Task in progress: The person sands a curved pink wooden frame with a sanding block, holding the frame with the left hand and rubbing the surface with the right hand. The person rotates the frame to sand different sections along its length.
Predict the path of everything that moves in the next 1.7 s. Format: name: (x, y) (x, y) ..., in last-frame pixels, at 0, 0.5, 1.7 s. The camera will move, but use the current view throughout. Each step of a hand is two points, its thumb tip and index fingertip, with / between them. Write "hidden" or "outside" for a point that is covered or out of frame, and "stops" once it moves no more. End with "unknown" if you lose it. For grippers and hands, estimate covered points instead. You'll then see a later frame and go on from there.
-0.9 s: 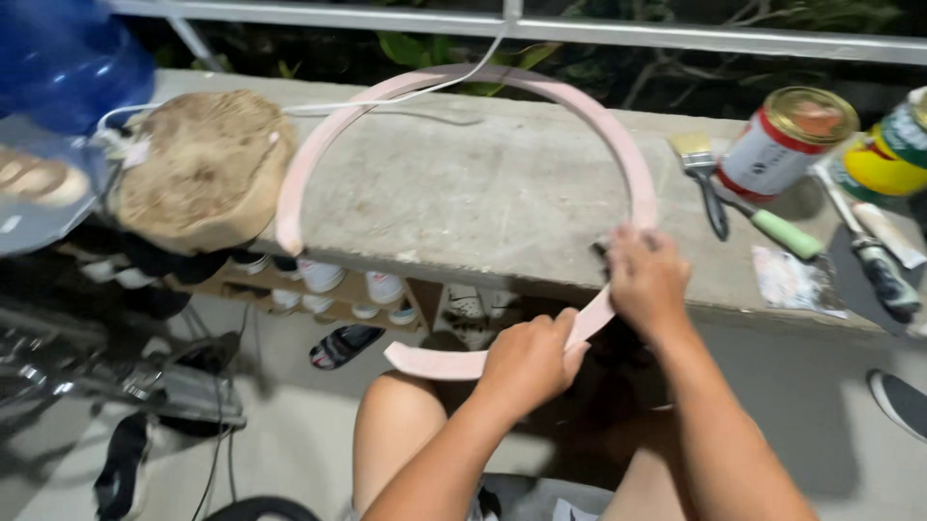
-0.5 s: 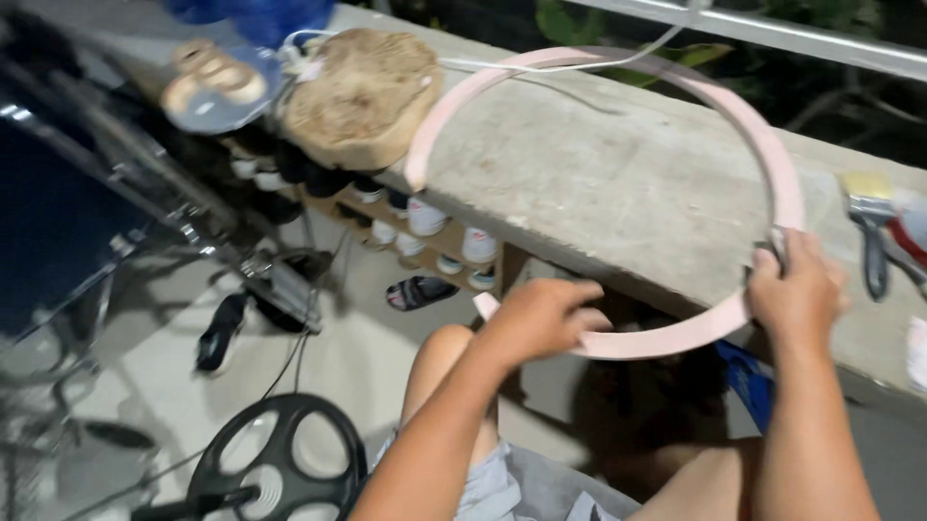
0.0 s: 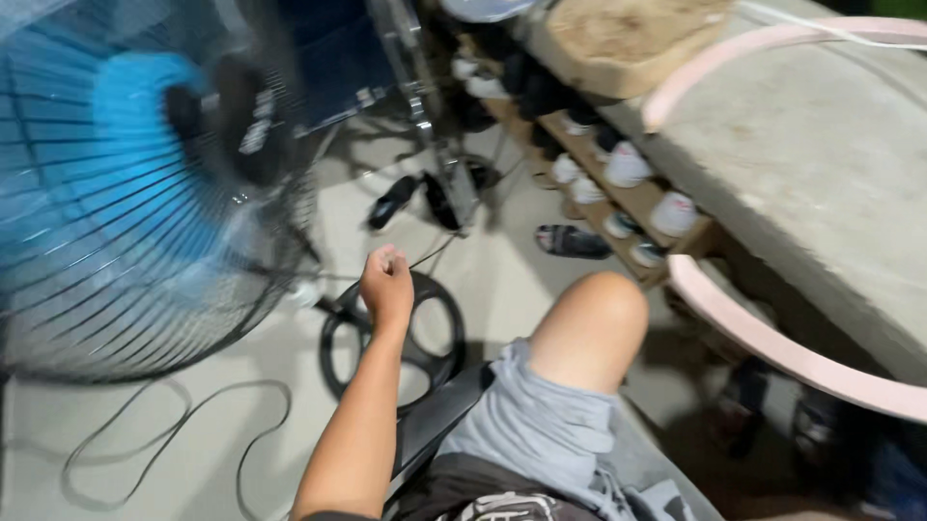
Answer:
standing fan with blue blades: (167, 181) (225, 148) (260, 192)
left hand: (402, 259)/(403, 254) (272, 268)/(228, 266) (298, 266)/(296, 268)

